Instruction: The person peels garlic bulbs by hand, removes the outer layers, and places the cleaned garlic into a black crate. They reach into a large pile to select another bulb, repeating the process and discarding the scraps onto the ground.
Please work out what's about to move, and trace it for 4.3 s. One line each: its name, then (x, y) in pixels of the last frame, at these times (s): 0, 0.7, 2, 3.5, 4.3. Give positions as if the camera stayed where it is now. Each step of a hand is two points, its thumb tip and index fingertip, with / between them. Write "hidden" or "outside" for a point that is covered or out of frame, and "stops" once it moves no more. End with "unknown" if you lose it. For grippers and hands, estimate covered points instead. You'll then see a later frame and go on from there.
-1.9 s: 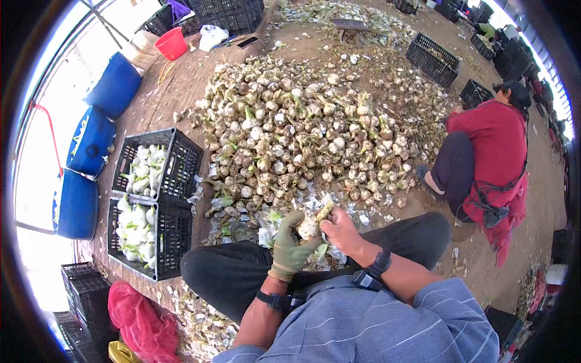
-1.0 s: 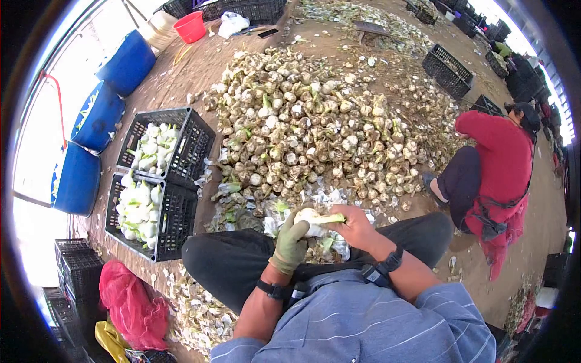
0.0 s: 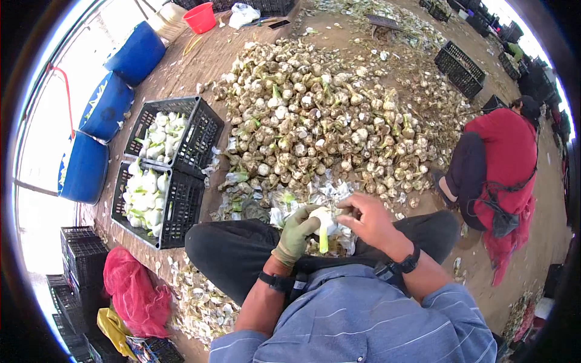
garlic bulb with green stem: (322, 221) (323, 213) (202, 194) hidden hidden
garlic bulb with green stem: hidden hidden hidden (335, 190) (320, 211)
left hand: (316, 220)/(322, 208) (314, 218)/(319, 198) (244, 220)/(251, 217) (334, 195)/(326, 186) (332, 221)/(319, 203)
right hand: (339, 220)/(342, 210) (338, 219)/(339, 219) (206, 193)/(208, 185) (339, 179)/(337, 181) (324, 203)/(329, 203)

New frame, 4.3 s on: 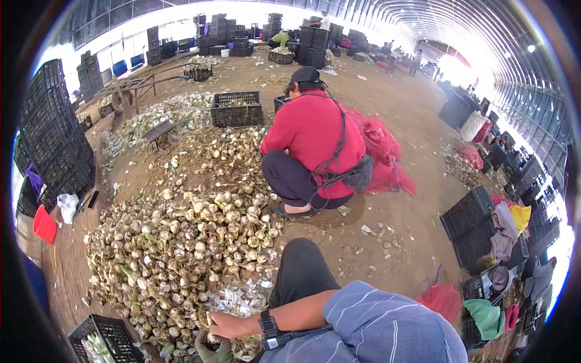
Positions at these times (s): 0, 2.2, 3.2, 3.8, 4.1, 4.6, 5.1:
garlic bulb with green stem: (212, 336) (208, 347) (203, 356) (205, 355) (211, 354) (207, 352) (215, 352)
left hand: (222, 336)/(205, 333) (201, 356)/(205, 343) (198, 355)/(204, 346) (205, 354)/(209, 346) (212, 355)/(208, 344) (210, 354)/(203, 344) (218, 355)/(209, 344)
right hand: (209, 328)/(214, 324) (211, 318)/(208, 314) (203, 345)/(201, 340) (209, 351)/(204, 347) (202, 331)/(201, 326) (209, 350)/(203, 343) (220, 345)/(218, 343)

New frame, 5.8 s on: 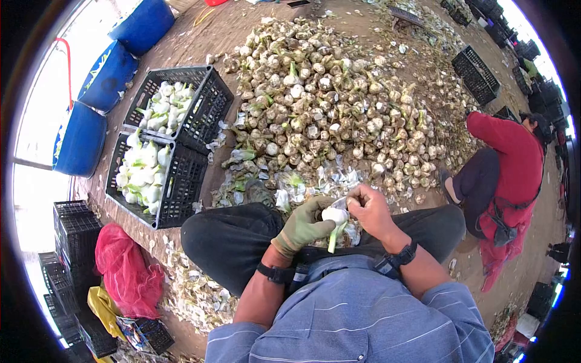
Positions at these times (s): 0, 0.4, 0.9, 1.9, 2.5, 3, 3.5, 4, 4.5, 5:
garlic bulb with green stem: (334, 216) (325, 216) (315, 205) hidden hidden hidden hidden hidden hidden hidden
garlic bulb with green stem: hidden hidden hidden hidden (412, 250) (412, 250) (412, 250) (473, 200) (412, 215) (375, 203)
left hand: (334, 224)/(337, 202) (333, 224)/(331, 197) (321, 212)/(314, 185) (291, 190)/(291, 183) (310, 185)/(313, 188) (325, 194)/(324, 197) (329, 201)/(328, 200) (398, 187)/(391, 171) (415, 227)/(423, 191) (383, 216)/(382, 188)
right hand: (347, 203)/(347, 202) (333, 213)/(335, 208) (350, 198)/(345, 181) (452, 153)/(449, 160) (385, 236)/(386, 236) (414, 260)/(414, 262) (405, 254)/(408, 255) (475, 204)/(469, 199) (409, 209)/(402, 197) (383, 204)/(375, 191)

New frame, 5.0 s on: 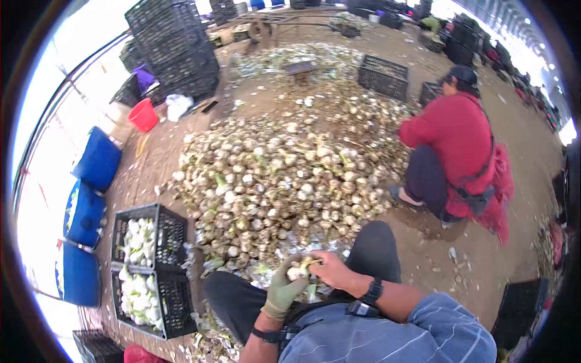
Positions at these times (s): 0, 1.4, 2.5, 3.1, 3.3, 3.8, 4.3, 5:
garlic bulb with green stem: (297, 271) (293, 283) (255, 287) (270, 291) (263, 282) (263, 285) (267, 291) (266, 289)
left hand: (306, 278)/(299, 257) (288, 277)/(292, 268) (247, 286)/(259, 273) (266, 288)/(275, 281) (260, 287)/(263, 272) (270, 294)/(263, 271) (273, 298)/(272, 277) (271, 293)/(273, 280)
right hand: (308, 267)/(302, 259) (300, 281)/(293, 273) (275, 284)/(270, 276) (276, 288)/(278, 283) (277, 282)/(279, 280) (282, 273)/(284, 269) (275, 289)/(276, 282) (275, 288)/(273, 281)

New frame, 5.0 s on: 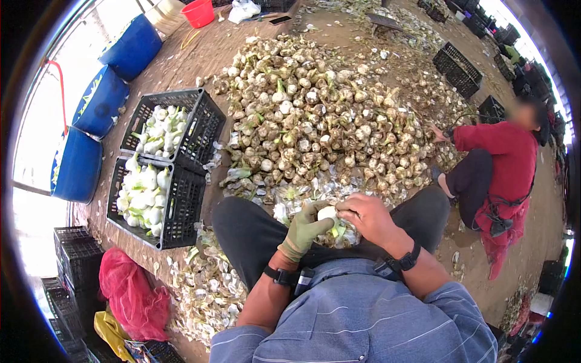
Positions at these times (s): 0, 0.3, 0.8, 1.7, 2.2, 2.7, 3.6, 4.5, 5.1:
garlic bulb with green stem: (328, 215) (326, 219) (326, 213) (283, 169) hidden hidden hidden hidden hidden
garlic bulb with green stem: hidden hidden hidden hidden hidden hidden (322, 199) (319, 210) (311, 212)
left hand: (330, 221)/(331, 208) (330, 224)/(330, 211) (324, 217)/(331, 204) (283, 206)/(285, 203) (295, 199)/(296, 195) (313, 189)/(313, 186) (331, 204)/(319, 189) (326, 220)/(318, 198) (312, 208)/(320, 202)
right hand: (342, 217)/(341, 207) (339, 218)/(342, 214) (341, 212)/(344, 204) (290, 168)/(285, 166) (350, 185)/(352, 191) (364, 169)/(365, 164) (331, 194)/(329, 190) (327, 207)/(330, 198) (328, 217)/(327, 207)

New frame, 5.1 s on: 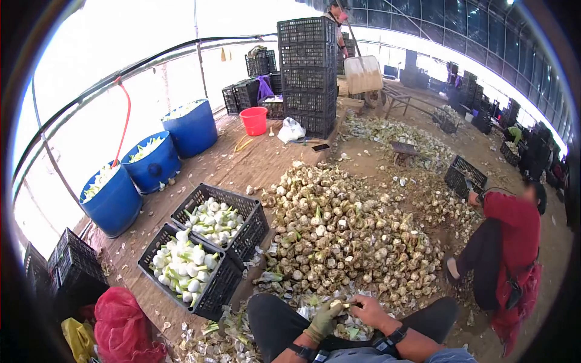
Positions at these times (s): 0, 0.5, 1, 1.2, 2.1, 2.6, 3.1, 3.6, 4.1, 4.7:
garlic bulb with green stem: (337, 307) (338, 310) (333, 306) (336, 308) (345, 310) (341, 314) (342, 312) (343, 308) (277, 241) hidden
left hand: (338, 304)/(343, 301) (329, 304)/(342, 299) (332, 307)/(339, 299) (336, 304)/(343, 301) (348, 316)/(347, 305) (348, 319)/(344, 305) (346, 320)/(345, 304) (345, 312)/(338, 297) (315, 301)/(314, 298) (345, 291)/(344, 290)
right hand: (350, 310)/(349, 303) (352, 302)/(349, 300) (365, 302)/(365, 294) (349, 309)/(351, 302) (360, 300)/(362, 300) (350, 314)/(350, 309) (351, 307)/(354, 305) (349, 306)/(346, 299) (307, 263)/(302, 258) (403, 297)/(405, 295)

